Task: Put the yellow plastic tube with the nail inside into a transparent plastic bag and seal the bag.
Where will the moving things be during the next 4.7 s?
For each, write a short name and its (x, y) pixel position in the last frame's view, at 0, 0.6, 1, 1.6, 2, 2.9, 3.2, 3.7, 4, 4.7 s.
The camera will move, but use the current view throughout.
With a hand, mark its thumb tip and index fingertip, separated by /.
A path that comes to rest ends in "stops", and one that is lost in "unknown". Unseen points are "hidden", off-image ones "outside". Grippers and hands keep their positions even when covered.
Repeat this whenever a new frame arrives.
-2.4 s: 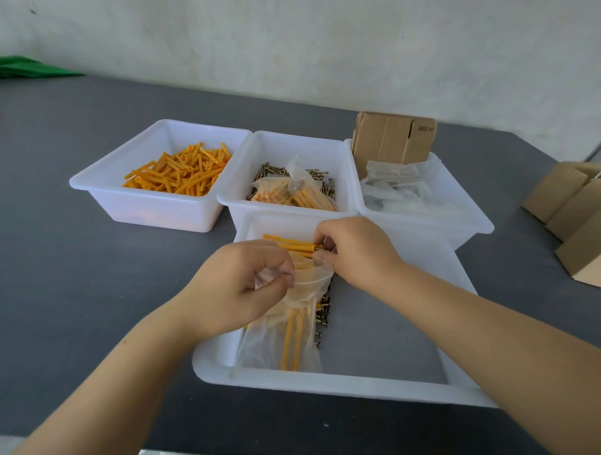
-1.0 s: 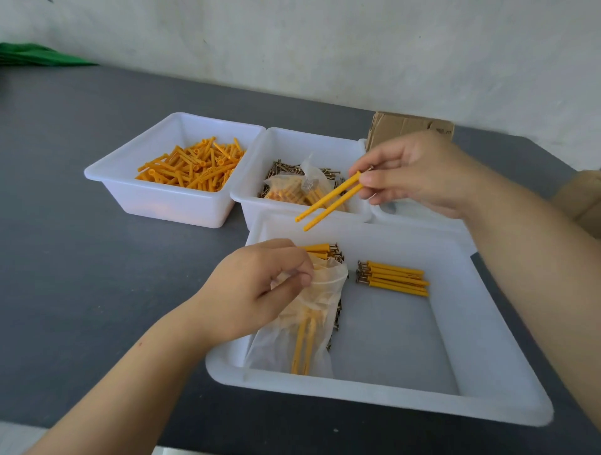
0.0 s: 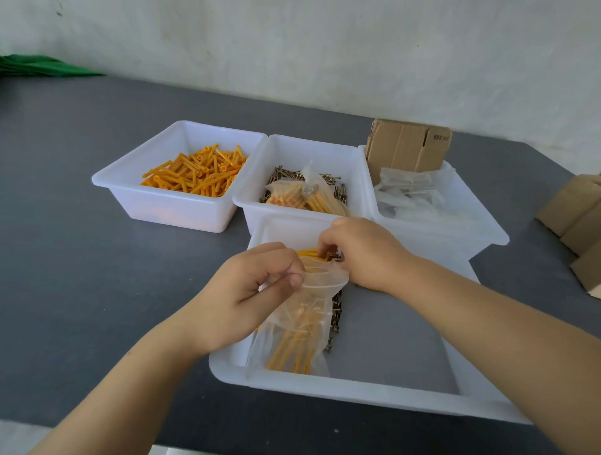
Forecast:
pair of yellow tubes with nails: (310, 253) (309, 253) (308, 253) (314, 250) (312, 241) hidden hidden hidden hidden hidden
pair of yellow tubes with nails: hidden hidden hidden hidden hidden hidden hidden hidden (312, 253) (311, 224)
left hand: (297, 273)/(297, 293) (301, 273)/(299, 292) (301, 274)/(299, 293) (302, 274)/(302, 293) (303, 274)/(303, 291) (297, 262)/(299, 280) (277, 255)/(278, 275) (291, 262)/(291, 281) (295, 264)/(296, 284) (297, 272)/(305, 276)
right hand: (328, 264)/(317, 254) (337, 262)/(328, 259) (334, 265)/(319, 262) (331, 250)/(330, 250) (327, 241)/(318, 232) (306, 243)/(298, 247) (329, 238)/(322, 237) (324, 284)/(327, 281) (326, 277)/(335, 277) (336, 218)/(329, 208)

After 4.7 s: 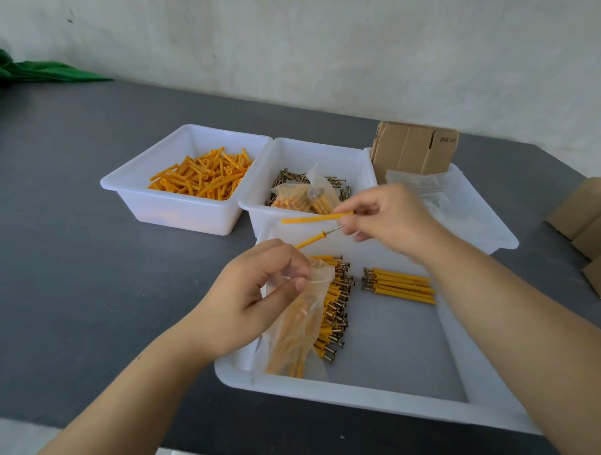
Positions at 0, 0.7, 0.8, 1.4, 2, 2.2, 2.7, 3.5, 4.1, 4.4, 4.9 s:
pair of yellow tubes with nails: (316, 228) (311, 258) (308, 240) (301, 286) hidden hidden hidden hidden hidden hidden hidden
pair of yellow tubes with nails: hidden hidden hidden hidden hidden (309, 248) (331, 266) (312, 252) (309, 243) (335, 240) (307, 275)
right hand: (342, 222)/(334, 212) (313, 253)/(305, 254) (324, 232)/(314, 232) (303, 265)/(293, 259) (346, 238)/(330, 241) (345, 260)/(344, 262) (336, 266)/(336, 262) (336, 247)/(329, 253) (323, 232)/(320, 227) (356, 213)/(351, 207) (319, 252)/(300, 251)

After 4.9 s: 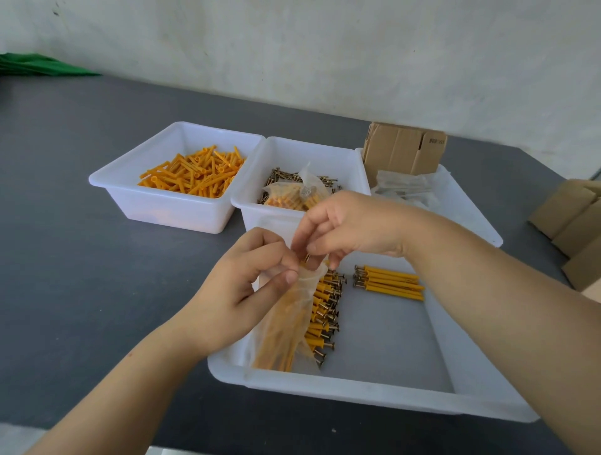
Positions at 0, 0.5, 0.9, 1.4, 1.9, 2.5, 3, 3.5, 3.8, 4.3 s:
pair of yellow tubes with nails: hidden hidden (317, 288) (317, 282) (321, 218) (297, 262) hidden hidden hidden hidden
right hand: (311, 249)/(294, 248) (296, 227)/(302, 221) (317, 302)/(320, 289) (318, 278)/(328, 280) (342, 211)/(333, 205) (301, 250)/(283, 244) (292, 268)/(289, 271) (325, 286)/(324, 281) (308, 295)/(317, 286) (314, 290)/(322, 290)

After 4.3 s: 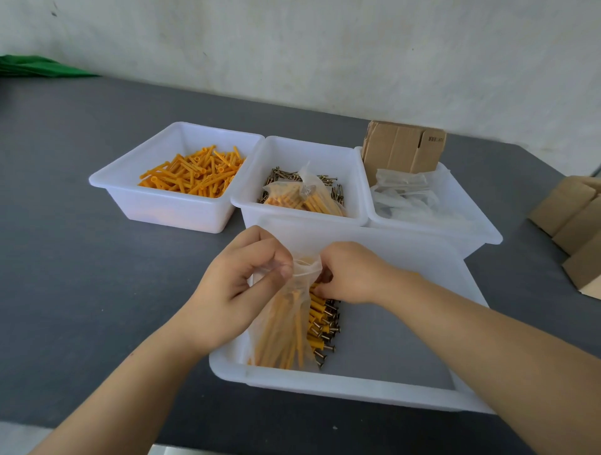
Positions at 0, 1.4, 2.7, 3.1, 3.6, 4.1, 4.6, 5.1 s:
pair of yellow tubes with nails: (315, 286) (318, 221) hidden hidden hidden hidden hidden hidden
pair of yellow tubes with nails: hidden hidden (319, 272) (317, 268) (310, 251) (325, 235) hidden hidden
right hand: (314, 288)/(322, 288) (333, 194)/(328, 190) (319, 267)/(324, 256) (317, 271)/(315, 266) (317, 254)/(312, 242) (351, 223)/(338, 218) (303, 258)/(284, 269) (300, 224)/(301, 225)

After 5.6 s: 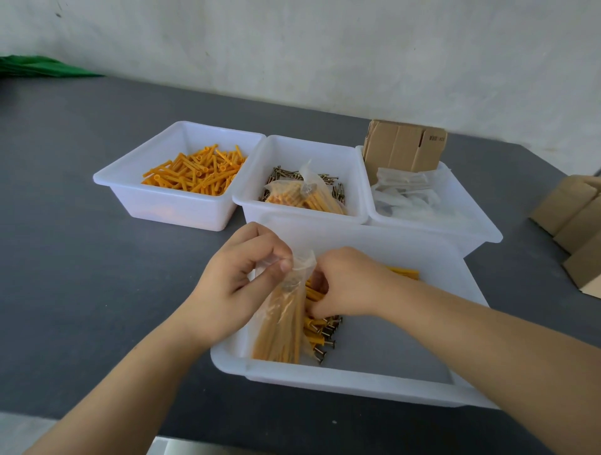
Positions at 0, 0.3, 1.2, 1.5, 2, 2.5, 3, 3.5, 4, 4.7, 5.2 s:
pair of yellow tubes with nails: (313, 294) (318, 279) (324, 228) (300, 261) hidden hidden hidden hidden hidden hidden hidden
pair of yellow tubes with nails: hidden (322, 317) (322, 317) (322, 317) (322, 317) (324, 318) (320, 319) (319, 313) (358, 306) (321, 301) (345, 267)
right hand: (314, 311)/(335, 300) (315, 287)/(315, 272) (345, 212)/(334, 207) (302, 261)/(288, 261) (292, 267)/(279, 271) (340, 328)/(340, 305) (325, 323)/(329, 313) (324, 313)/(325, 303) (382, 288)/(378, 282) (322, 277)/(316, 274) (361, 239)/(353, 234)

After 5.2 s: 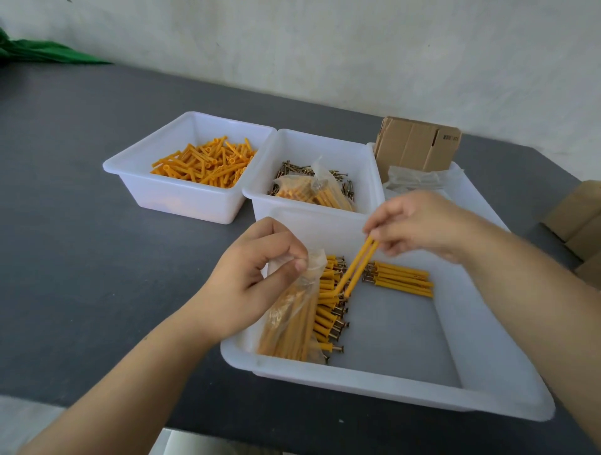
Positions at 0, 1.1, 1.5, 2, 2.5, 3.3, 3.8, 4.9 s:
transparent zip bag: (289, 311) (291, 311) (328, 296) (437, 273) (425, 269) (416, 275) stops
left hand: (301, 260)/(307, 270) (302, 262)/(308, 270) (318, 237)/(320, 247) (436, 256)/(410, 245) (400, 232)/(407, 231) (432, 248)/(428, 249) stops
right hand: (373, 237)/(365, 232) (328, 270)/(313, 268) (398, 271)/(387, 257) (497, 257)/(503, 250) (468, 244)/(467, 229) (449, 247)/(449, 245) (453, 247)/(449, 245) (443, 253)/(445, 251)

